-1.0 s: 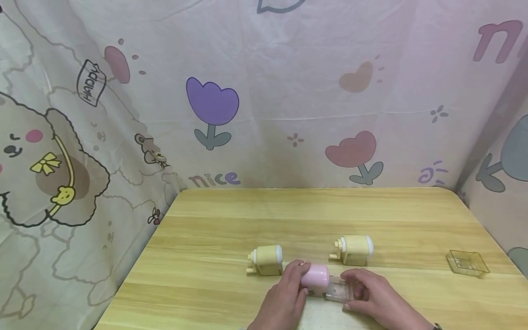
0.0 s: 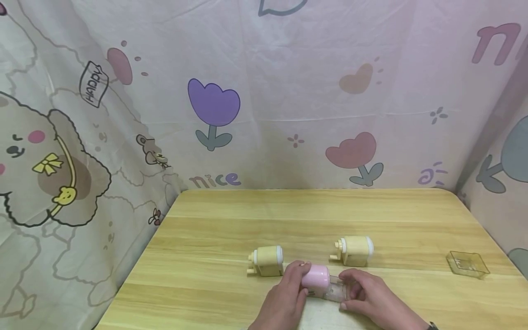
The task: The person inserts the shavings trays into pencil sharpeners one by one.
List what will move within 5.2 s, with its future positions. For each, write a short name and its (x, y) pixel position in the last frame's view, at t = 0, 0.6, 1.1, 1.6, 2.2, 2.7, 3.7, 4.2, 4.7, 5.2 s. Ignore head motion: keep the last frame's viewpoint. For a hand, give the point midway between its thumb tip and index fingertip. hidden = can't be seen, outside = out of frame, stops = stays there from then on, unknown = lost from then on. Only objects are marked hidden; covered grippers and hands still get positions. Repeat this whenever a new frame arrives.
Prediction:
right hand: (336, 296) (336, 297) (334, 294) (334, 291) (332, 289) (329, 288) (323, 289) stops

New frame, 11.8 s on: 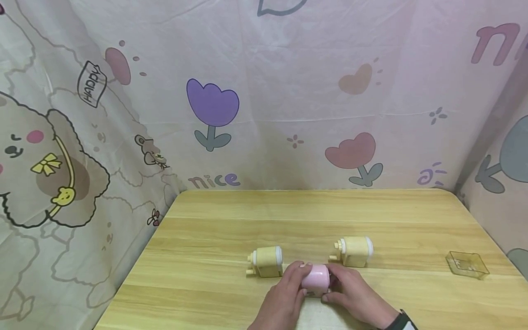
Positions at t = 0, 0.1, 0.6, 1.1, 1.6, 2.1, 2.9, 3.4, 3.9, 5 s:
pink pencil sharpener: (315, 280) (315, 280) (315, 279) (315, 279) (314, 279) (315, 262) (311, 263) stops
clear yellow shavings tray: (467, 265) (467, 265) (467, 265) (467, 265) (467, 265) (467, 265) (467, 265) (465, 262) (461, 262) (450, 263)
left hand: (306, 282) (307, 282) (307, 282) (306, 282) (305, 279) (304, 262) (308, 290) (311, 304) stops
right hand: (315, 289) (315, 289) (314, 289) (315, 289) (337, 295) (365, 298) (448, 255) (474, 270) (467, 275) (466, 280)

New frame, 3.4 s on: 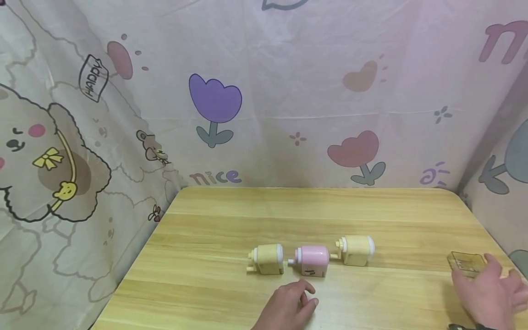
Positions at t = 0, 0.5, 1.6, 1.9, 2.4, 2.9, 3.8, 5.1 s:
clear yellow shavings tray: (468, 263) (464, 263) (452, 264) (451, 264) (448, 264) (435, 263) (409, 266) (394, 276)
right hand: (476, 270) (469, 276) (468, 280) (463, 278) (458, 277) (444, 269) (413, 267) (399, 283)

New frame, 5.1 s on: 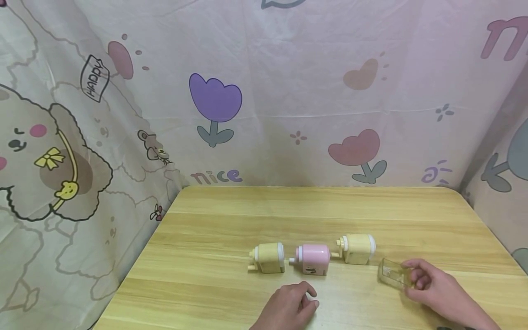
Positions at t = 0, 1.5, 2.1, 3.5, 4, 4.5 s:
clear yellow shavings tray: (395, 274) (383, 290) (381, 293) stops
yellow pencil sharpener: (356, 248) (356, 248) (356, 248) (362, 249) (365, 252) (357, 272)
left hand: (313, 305) (313, 305) (318, 308) (346, 251) (348, 256) (339, 267)
right hand: (401, 282) (389, 297) stops

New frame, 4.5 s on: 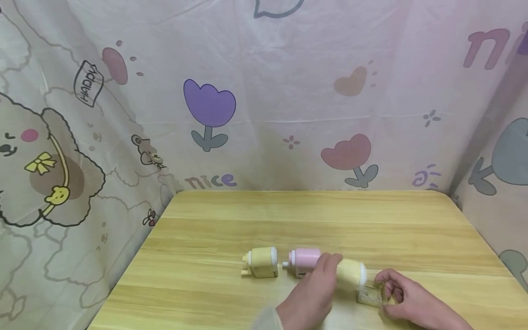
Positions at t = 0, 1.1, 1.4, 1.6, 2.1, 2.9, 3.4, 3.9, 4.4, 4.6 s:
clear yellow shavings tray: (372, 296) (371, 293) (370, 292) (368, 294) (360, 302) (351, 307) (348, 307) (348, 305) stops
yellow pencil sharpener: (348, 275) (323, 296) stops
left hand: (331, 271) (313, 297) stops
right hand: (378, 301) (377, 301) (377, 301) (375, 303) (368, 310) (357, 315) (353, 315) (352, 313) stops

